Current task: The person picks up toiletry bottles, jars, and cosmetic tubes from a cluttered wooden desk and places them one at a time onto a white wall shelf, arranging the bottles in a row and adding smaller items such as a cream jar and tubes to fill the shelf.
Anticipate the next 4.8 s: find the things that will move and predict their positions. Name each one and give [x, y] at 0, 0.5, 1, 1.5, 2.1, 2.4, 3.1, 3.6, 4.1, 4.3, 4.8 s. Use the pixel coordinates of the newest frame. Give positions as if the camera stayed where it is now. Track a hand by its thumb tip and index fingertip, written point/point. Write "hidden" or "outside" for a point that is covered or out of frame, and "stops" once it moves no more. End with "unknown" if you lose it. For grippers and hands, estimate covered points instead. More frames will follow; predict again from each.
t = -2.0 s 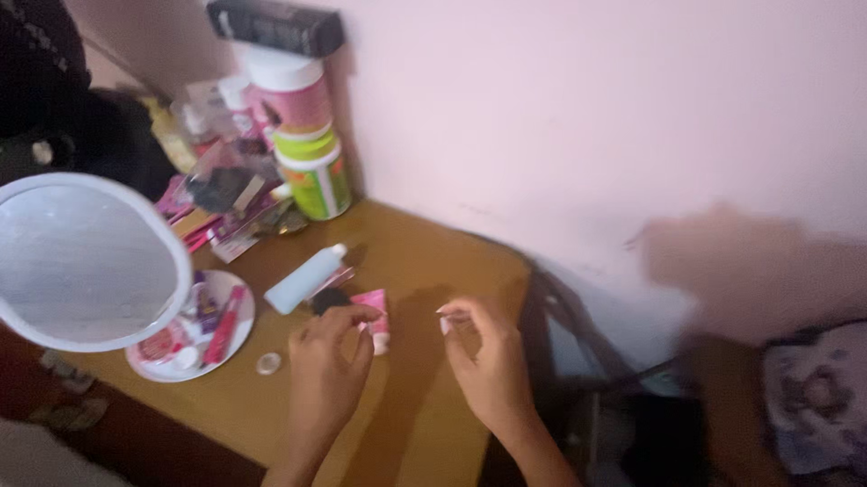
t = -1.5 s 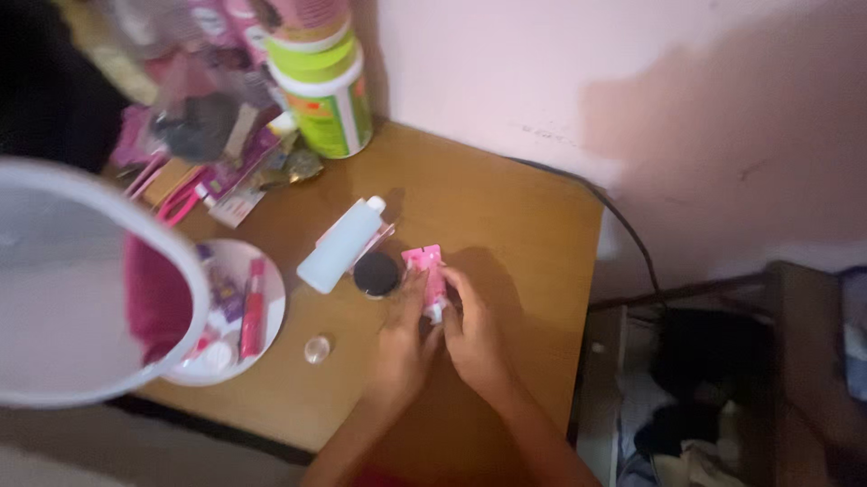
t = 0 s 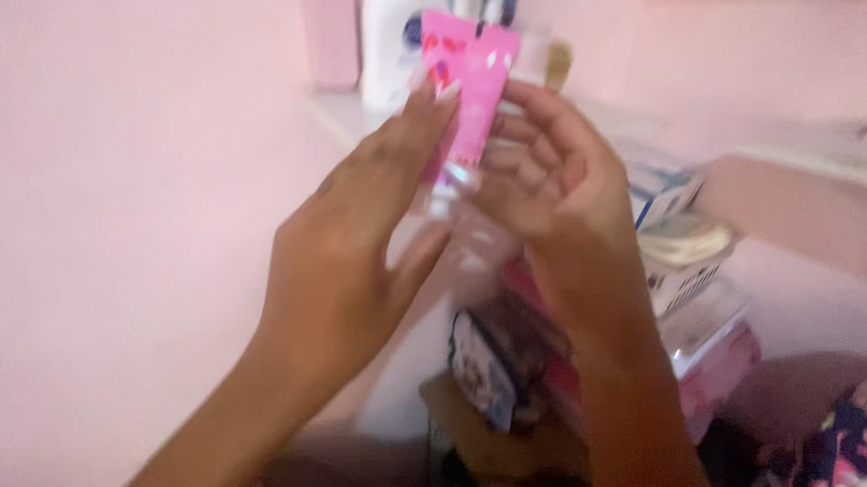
pink cosmetic tube with white cap: [463, 101] [492, 47] [426, 106] [428, 105] hidden hidden hidden hidden [439, 70] stops
pale blue nail polish remover bottle: outside outside outside outside outside outside outside [93, 420] [382, 140] [497, 43] [502, 41]
left hand: [449, 230]/[443, 103] [469, 97]/outside [400, 101]/[375, 31] [394, 99]/[356, 23] outside outside outside [80, 468]/[60, 410] [378, 224]/[335, 79] [462, 126]/outside [480, 94]/outside
right hand: [470, 176]/[496, 89] [477, 77]/[502, 3] [455, 110]/[454, 102] [460, 104]/[465, 85] [109, 412]/[105, 392] outside outside [104, 451]/[122, 405] [388, 180]/[399, 118] [489, 92]/[498, 46] [498, 70]/[506, 50]

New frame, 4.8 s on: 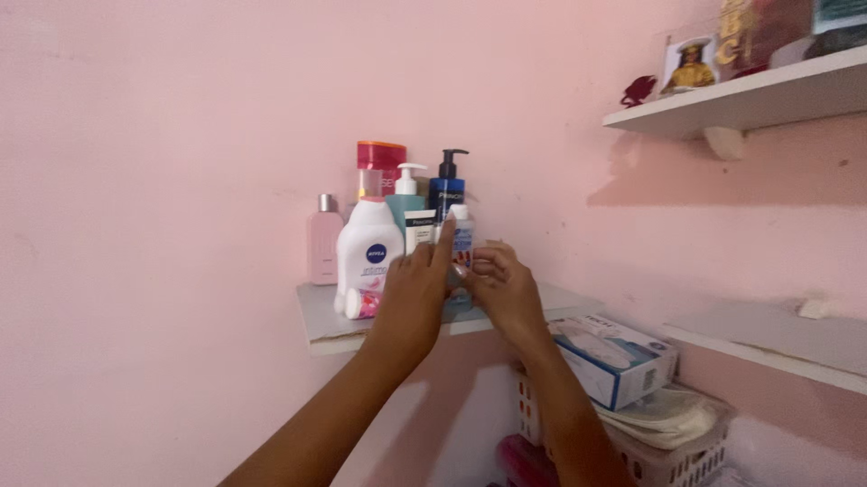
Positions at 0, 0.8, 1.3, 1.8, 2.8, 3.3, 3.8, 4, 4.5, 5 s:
small cream jar with black lid: hidden hidden hidden hidden outside outside outside outside outside [524, 324]
left hand: [447, 286]/[448, 218] [445, 288]/[439, 214] [443, 287]/[436, 214] [372, 479]/[350, 428] outside outside outside outside outside [517, 347]/[514, 289]
right hand: [460, 269]/[469, 252] [450, 273]/[463, 255] [446, 277]/[459, 263] [466, 394]/[484, 379] outside outside outside outside outside [514, 332]/[514, 291]

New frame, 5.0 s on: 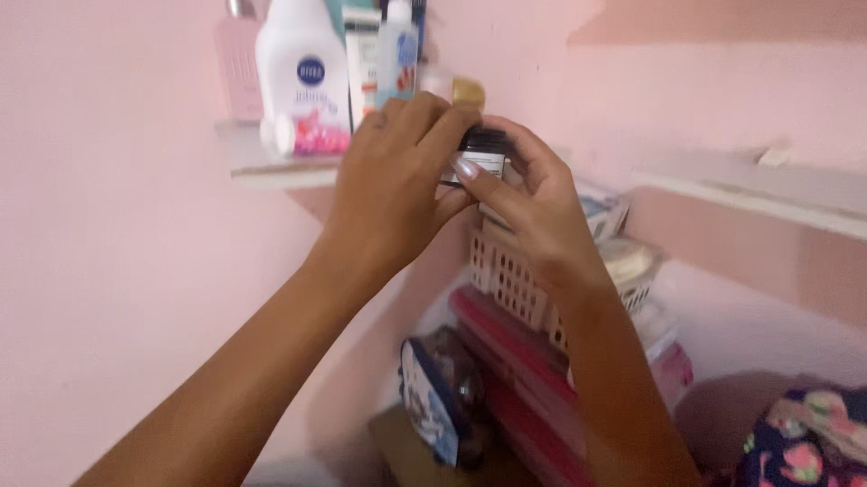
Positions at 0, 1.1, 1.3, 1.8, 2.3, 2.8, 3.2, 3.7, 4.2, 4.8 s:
small cream jar with black lid: [481, 156] [484, 129] [474, 127] stops
small pink box: outside outside outside outside outside outside outside outside [210, 415] [380, 159]
left hand: [471, 188]/[472, 113] [454, 116]/[466, 116] [455, 110]/[460, 112] [309, 42]/[329, 22] outside outside outside outside outside/[169, 406] [384, 242]/[364, 131]
right hand: [469, 169]/[472, 124] [475, 136]/[486, 113] [473, 139]/[480, 116] [463, 111]/[487, 79] outside outside outside outside [197, 458]/[223, 398] [409, 229]/[460, 142]

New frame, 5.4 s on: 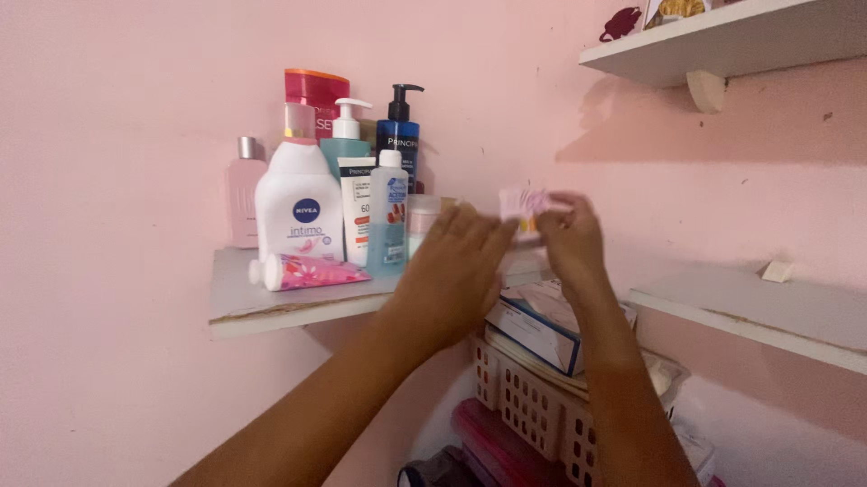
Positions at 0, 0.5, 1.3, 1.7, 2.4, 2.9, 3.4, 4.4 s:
pink cosmetic tube with white cap: [312, 272] [312, 272] [322, 270] [306, 274] outside outside outside outside
small pink box: [527, 214] [508, 248] [507, 255] stops
left hand: [501, 272]/[511, 217] [500, 311]/[512, 275] [295, 273]/[294, 250] [270, 280]/[272, 250] outside outside outside [327, 250]/[340, 221]
right hand: [537, 217]/[548, 199] [527, 239]/[522, 261] [325, 272]/[308, 239] [294, 289]/[295, 253] outside outside outside [374, 220]/[423, 182]

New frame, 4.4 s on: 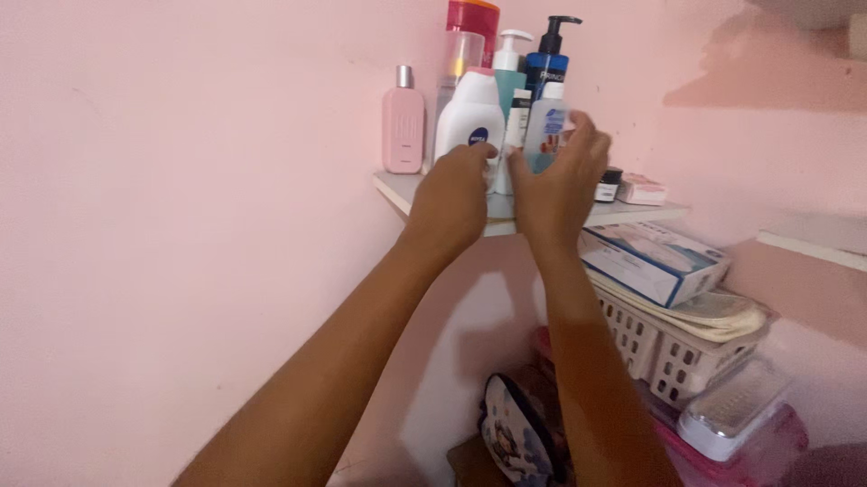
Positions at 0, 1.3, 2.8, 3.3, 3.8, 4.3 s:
pale blue nail polish remover bottle: [546, 133] outside outside outside outside hidden
left hand: [478, 176]/[490, 149] outside outside outside outside [326, 347]/[305, 298]
right hand: [515, 151]/[571, 116] outside outside outside outside [632, 186]/[636, 173]

